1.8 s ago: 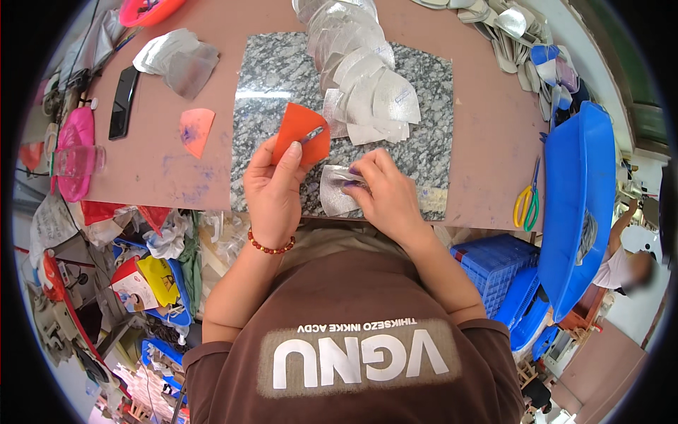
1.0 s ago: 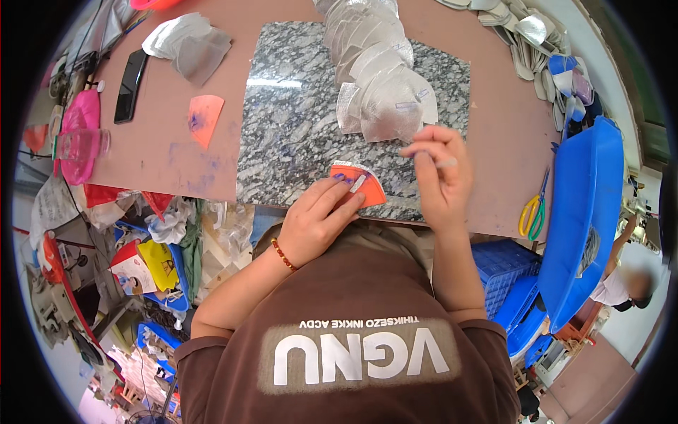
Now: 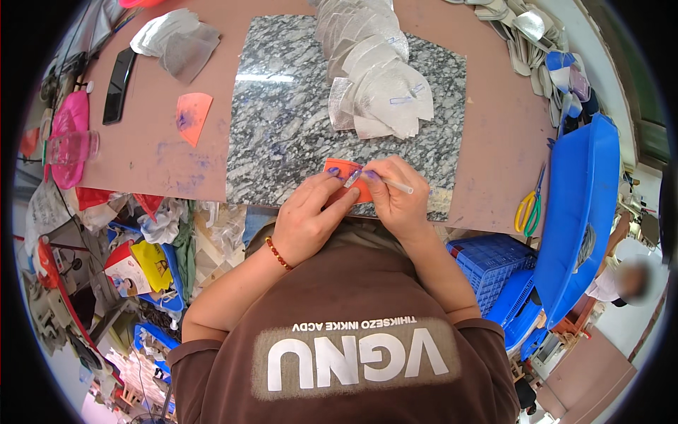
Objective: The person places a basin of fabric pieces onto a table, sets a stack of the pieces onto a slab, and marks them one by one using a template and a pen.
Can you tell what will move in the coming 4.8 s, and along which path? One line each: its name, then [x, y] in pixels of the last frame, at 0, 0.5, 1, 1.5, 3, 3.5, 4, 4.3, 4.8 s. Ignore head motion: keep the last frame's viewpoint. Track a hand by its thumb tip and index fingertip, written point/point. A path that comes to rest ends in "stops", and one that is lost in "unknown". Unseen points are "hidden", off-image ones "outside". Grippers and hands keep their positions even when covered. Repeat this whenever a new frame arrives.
orange slotted template: [350, 180] [357, 200] [316, 167] [301, 170] stops
blue pen with clear barrel: [390, 182] [389, 158] [427, 98] [411, 164] [405, 149] [419, 146] hidden hidden hidden
stack of silver fabric pieces: [189, 54] [189, 54] [189, 54] [189, 46] [386, 167] [384, 157] [379, 165] [385, 171] [384, 181]
silver fabric piece: [347, 171] [347, 171] [399, 94] [404, 78] stops
left hand: [341, 208]/[353, 191] [337, 224]/[353, 206] [310, 188]/[314, 166] [194, 61]/[168, 40] [373, 184]/[382, 145] [352, 145]/[363, 127] [349, 134]/[357, 126] [358, 146]/[368, 138] [368, 178]/[377, 149]
right hand: [363, 171]/[367, 171] [374, 166]/[382, 157] [409, 108]/[424, 88] [400, 166]/[405, 155] [370, 168]/[397, 139] [409, 145]/[394, 141] [399, 160]/[401, 144] [372, 188]/[399, 145] [370, 198]/[402, 159]

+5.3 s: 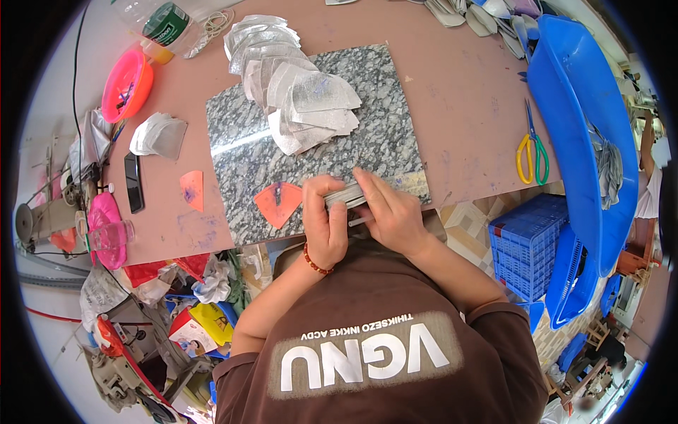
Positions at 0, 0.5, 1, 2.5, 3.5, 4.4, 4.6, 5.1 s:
orange slotted template: [278, 204] [283, 199] [268, 222] [322, 201] [316, 203] [334, 203] [331, 203] [326, 204]
blue pen with clear barrel: hidden hidden hidden [352, 202] [354, 225] [408, 169] [373, 187] [354, 194]
stack of silver fabric pieces: [346, 197] [359, 176] [324, 206] [314, 192] stops
silver fabric piece: hidden hidden [322, 207] hidden [324, 222] [377, 151] stops
left hand: [339, 201]/[338, 183] [305, 216]/[278, 183] [264, 240]/[265, 231] [337, 230]/[342, 218] [309, 219]/[314, 214] [340, 228]/[339, 218] stops
right hand: [360, 209]/[359, 168] [371, 190]/[373, 161] [339, 201]/[347, 173] [331, 198]/[334, 192] [350, 210]/[347, 208] [376, 171]/[372, 173] [338, 195]/[344, 191] [331, 196]/[339, 189]

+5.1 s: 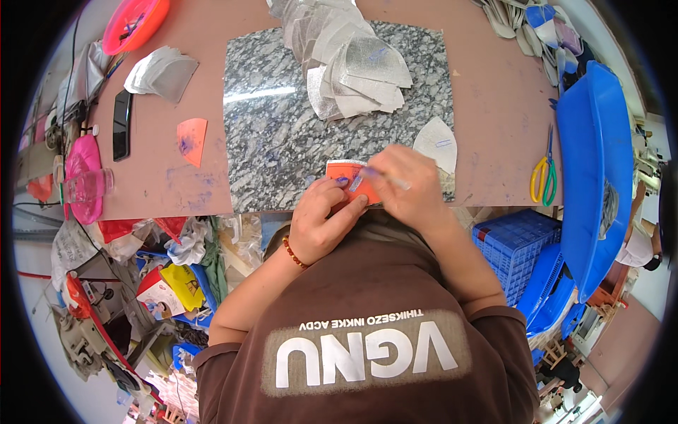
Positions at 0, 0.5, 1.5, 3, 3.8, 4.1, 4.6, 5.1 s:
orange slotted template: [351, 181] [287, 214] [359, 182] [326, 219] [359, 181] [359, 180] [347, 176] [326, 221]
blue pen with clear barrel: [388, 178] [362, 197] [448, 165] [378, 191] [455, 163] [445, 163] [386, 189] [348, 198]
silver fabric piece: hidden [349, 185] [437, 137] [437, 137] hidden hidden hidden hidden
silver fabric piece: hidden hidden hidden [349, 182] [436, 133] stops
left hand: [354, 211]/[362, 198] [284, 225]/[277, 227] [352, 209]/[360, 199] [319, 232]/[318, 233] [354, 207]/[359, 194] [356, 207]/[360, 194] [357, 207]/[362, 194] [319, 231]/[321, 230]
right hand: [361, 175]/[372, 169] [359, 210]/[355, 185] [422, 161]/[411, 164] [367, 205]/[366, 188] [434, 150]/[435, 145] [421, 159]/[409, 164] [360, 178]/[368, 173] [361, 212]/[361, 189]

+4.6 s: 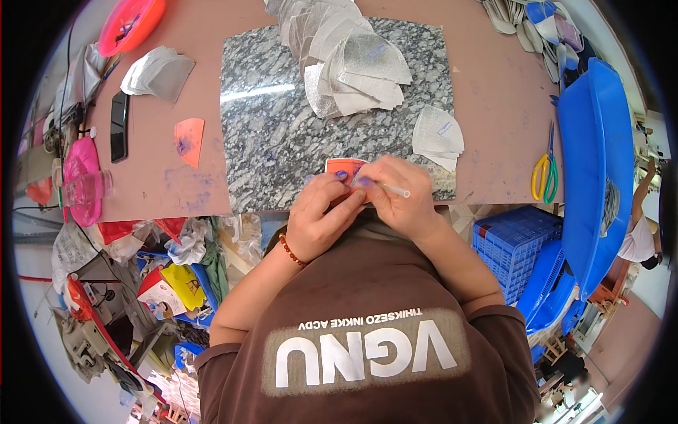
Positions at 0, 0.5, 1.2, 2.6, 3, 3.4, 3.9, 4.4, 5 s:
orange slotted template: [345, 175] [325, 220] [357, 182] [359, 180] [297, 200] [346, 169] [358, 179] [358, 179] [347, 176]
blue pen with clear barrel: [385, 188] [346, 197] [447, 148] [412, 152] [350, 188] [384, 222] [451, 143] [441, 154] [373, 198]
silver fabric piece: hidden [345, 180] [444, 129] [449, 130] [449, 130] [449, 130] hidden hidden hidden
silver fabric piece: hidden hidden hidden hidden [345, 183] [363, 204] [443, 131] [456, 134] [456, 134]
left hand: [356, 206]/[361, 193] [317, 231]/[319, 230] [351, 208]/[357, 197] [351, 207]/[355, 196] [286, 212]/[286, 209] [329, 186]/[339, 178] [350, 209]/[357, 196] stops
right hand: [358, 177]/[366, 172] [360, 211]/[359, 188] [453, 148]/[455, 138] [377, 157]/[389, 145] [359, 186]/[356, 171] [380, 193]/[381, 194] [429, 136]/[439, 122] [423, 144]/[406, 159] [353, 187]/[359, 181]

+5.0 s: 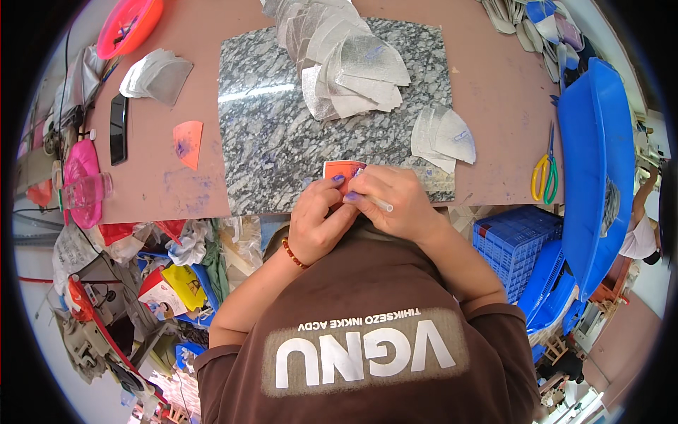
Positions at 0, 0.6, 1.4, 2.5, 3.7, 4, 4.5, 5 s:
orange slotted template: [345, 178] [288, 209] [349, 182] [357, 181] [356, 189] stops
blue pen with clear barrel: [372, 200] [357, 189] [459, 177] [413, 164] [625, 204] [643, 195] [653, 205] hidden
silver fabric piece: hidden [345, 185] [424, 181] [452, 139] stops
left hand: [353, 209]/[359, 196] [287, 222]/[284, 223] [327, 189]/[336, 179] [351, 206]/[360, 190] [351, 217]/[357, 203] [342, 214]/[346, 192] unknown
right hand: [352, 189]/[357, 183] [358, 194]/[355, 164] [434, 174]/[448, 162] [381, 164]/[381, 163] [621, 162]/[598, 91] [601, 137]/[566, 46] [588, 118]/[557, 12] unknown

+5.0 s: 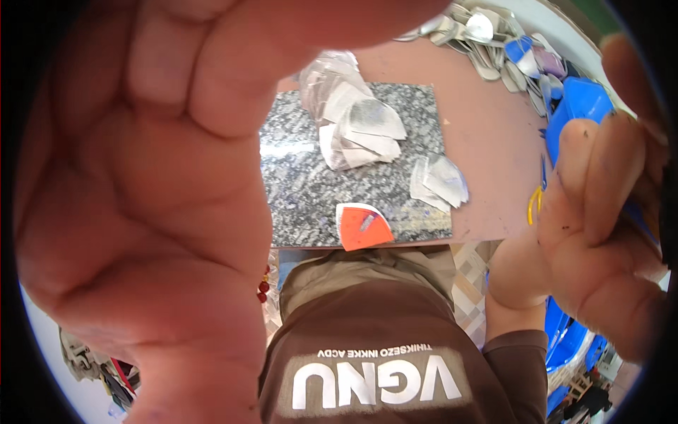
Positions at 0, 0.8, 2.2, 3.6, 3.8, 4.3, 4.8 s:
blue pen with clear barrel: hidden hidden hidden [400, 234] [396, 231] [407, 215] [444, 207]
large blue plastic basin: [577, 122] [577, 122] [616, 192] [580, 188] stops
right hand: [579, 132]/[576, 65] [593, 173]/[618, 104] [629, 220]/[636, 225] [390, 218]/[391, 211] [388, 215]/[383, 208] [395, 211]/[389, 207] [424, 200]/[407, 201]

